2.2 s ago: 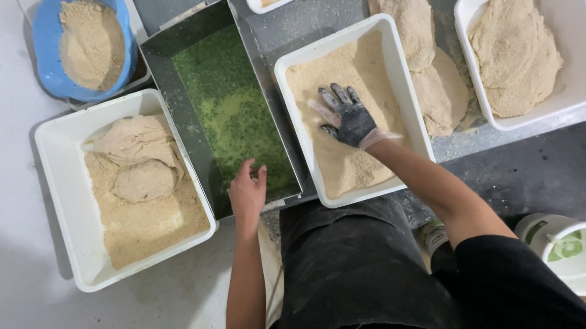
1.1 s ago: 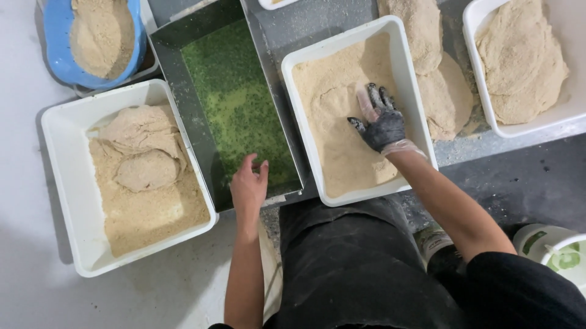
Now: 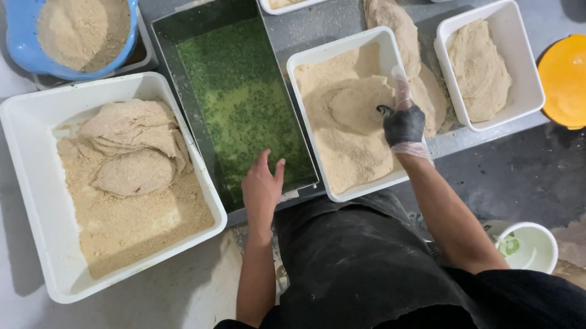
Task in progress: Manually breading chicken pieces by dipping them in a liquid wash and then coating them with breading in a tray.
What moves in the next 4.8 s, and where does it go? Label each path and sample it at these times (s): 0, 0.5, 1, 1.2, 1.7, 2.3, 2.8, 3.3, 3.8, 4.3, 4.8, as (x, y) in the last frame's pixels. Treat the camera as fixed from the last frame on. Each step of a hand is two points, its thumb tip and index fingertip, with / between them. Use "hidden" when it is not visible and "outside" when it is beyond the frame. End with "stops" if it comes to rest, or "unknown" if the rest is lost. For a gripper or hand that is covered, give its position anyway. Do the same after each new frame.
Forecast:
breaded chicken fillet: (359, 105) (428, 19) outside outside outside stops
breaded chicken fillet: (430, 102) (430, 102) (430, 102) (430, 102) (430, 102) (430, 102) (414, 98) (426, 88) (455, 25) (281, 121) (249, 113)
left hand: (282, 158)/(269, 151) (283, 162)/(268, 150) (274, 152)/(258, 150) (270, 149)/(257, 149) (275, 143)/(258, 140) (432, 94)/(428, 92) (420, 130)/(429, 135) (420, 103)/(427, 104) (439, 18)/(454, 8) (266, 111)/(280, 90) (240, 118)/(242, 104)
right hand: (392, 110)/(398, 74) outside outside (369, 11)/(364, 8) (361, 119)/(357, 109) (385, 157)/(384, 147) (401, 149)/(395, 157) (400, 150)/(392, 160) (379, 162)/(373, 155) (379, 156)/(375, 148) (382, 152)/(378, 145)

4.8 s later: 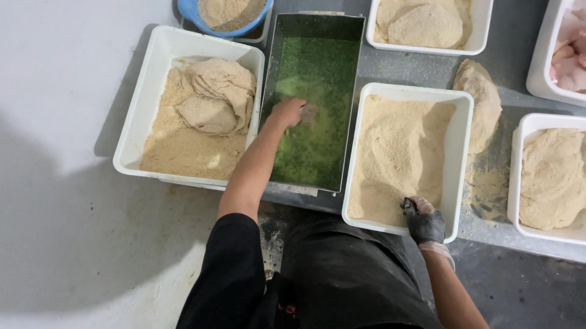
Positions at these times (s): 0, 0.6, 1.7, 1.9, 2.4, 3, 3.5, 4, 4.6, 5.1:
breaded chicken fillet: (309, 114) (308, 118) (335, 112) (374, 86) (410, 149) (410, 149) (400, 161) (399, 156) (397, 149) (401, 151)
left hand: (300, 115)/(307, 105) (298, 126)/(301, 122) (323, 108)/(323, 99) (358, 92)/(364, 89) (380, 211)/(382, 191) (347, 158)/(343, 140) (298, 150)/(291, 144) (300, 149)/(291, 144) stops
right hand: (407, 203)/(407, 196) (410, 198)/(409, 189) (354, 198)/(354, 172) (378, 185)/(386, 157) (405, 199)/(437, 180) (416, 127)/(410, 123) (358, 155)/(361, 130) (373, 150)/(377, 123) (364, 122)/(370, 105) (354, 187)/(354, 162)

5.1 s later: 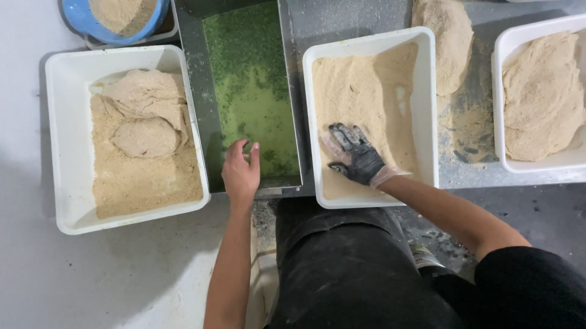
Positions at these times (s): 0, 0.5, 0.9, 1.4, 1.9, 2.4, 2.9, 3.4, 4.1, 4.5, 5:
breaded chicken fillet: (353, 133) (351, 132) (348, 133) (354, 131) (353, 125) (351, 122) (359, 122) (363, 89) (368, 119) (368, 119) (364, 126)
right hand: (328, 168)/(320, 142) (330, 165)/(325, 139) (327, 137)/(319, 107) (330, 166)/(320, 136) (327, 121)/(329, 85) (355, 97)/(354, 87) (370, 94)/(380, 86) (377, 99)/(381, 89) (330, 183)/(329, 162) (342, 186)/(334, 170) (336, 126)/(338, 93)

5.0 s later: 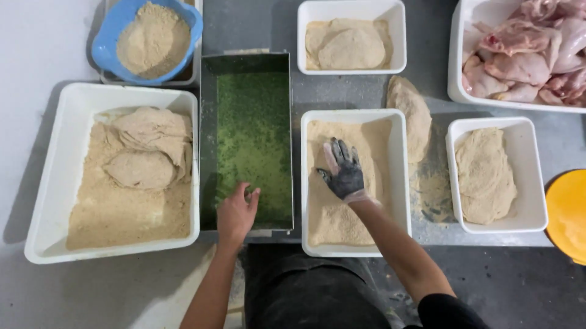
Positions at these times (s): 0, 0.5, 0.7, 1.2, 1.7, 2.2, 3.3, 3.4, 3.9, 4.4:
breaded chicken fillet: (345, 175) (346, 173) (347, 173) (340, 173) (346, 169) (345, 169) (345, 164) (347, 164) (354, 167) (364, 165)
right hand: (321, 173)/(325, 145) (340, 178)/(349, 152) (343, 178)/(357, 150) (311, 145)/(318, 132) (334, 204)/(332, 183) (320, 170)/(319, 141) (357, 180)/(375, 173) (363, 185)/(374, 180) (369, 183)/(381, 180) (398, 162)/(400, 152)

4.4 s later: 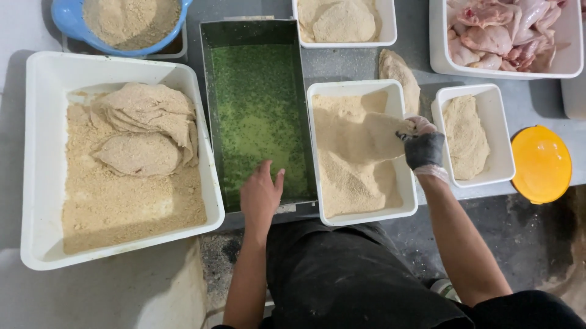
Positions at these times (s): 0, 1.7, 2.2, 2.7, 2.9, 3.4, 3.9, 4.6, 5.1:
breaded chicken fillet: (368, 137) (346, 2) (346, 2) (346, 2) (346, 2) (346, 2) hidden hidden hidden
long breaded chicken fillet: (401, 78) (401, 78) (401, 78) (383, 92) (396, 91) (455, 32) (261, 128) (260, 125) (274, 115)
left hand: (283, 170)/(270, 163) (268, 168)/(251, 166) (369, 112)/(361, 101) (378, 80)/(378, 69) (393, 73)/(389, 69) (433, 32)/(449, 25) (257, 111)/(260, 106) (250, 126)/(256, 121) (259, 114)/(264, 107)

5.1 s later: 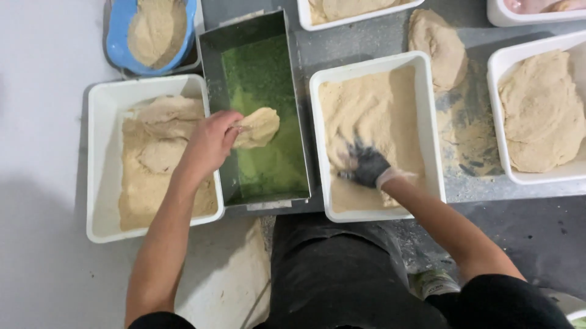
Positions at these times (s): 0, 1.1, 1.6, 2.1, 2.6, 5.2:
long breaded chicken fillet: (255, 128) (366, 145) (364, 152) (364, 152) (368, 137) hidden
left hand: (238, 130)/(244, 122) (360, 186)/(356, 172) (306, 165)/(298, 151) (264, 168)/(253, 162) (262, 164)/(254, 162) (262, 152)/(256, 149)
right hand: (335, 169)/(332, 141) (393, 160)/(419, 131) (396, 93)/(390, 89) (324, 137)/(327, 128) (350, 163)/(347, 135) (356, 154)/(353, 145)

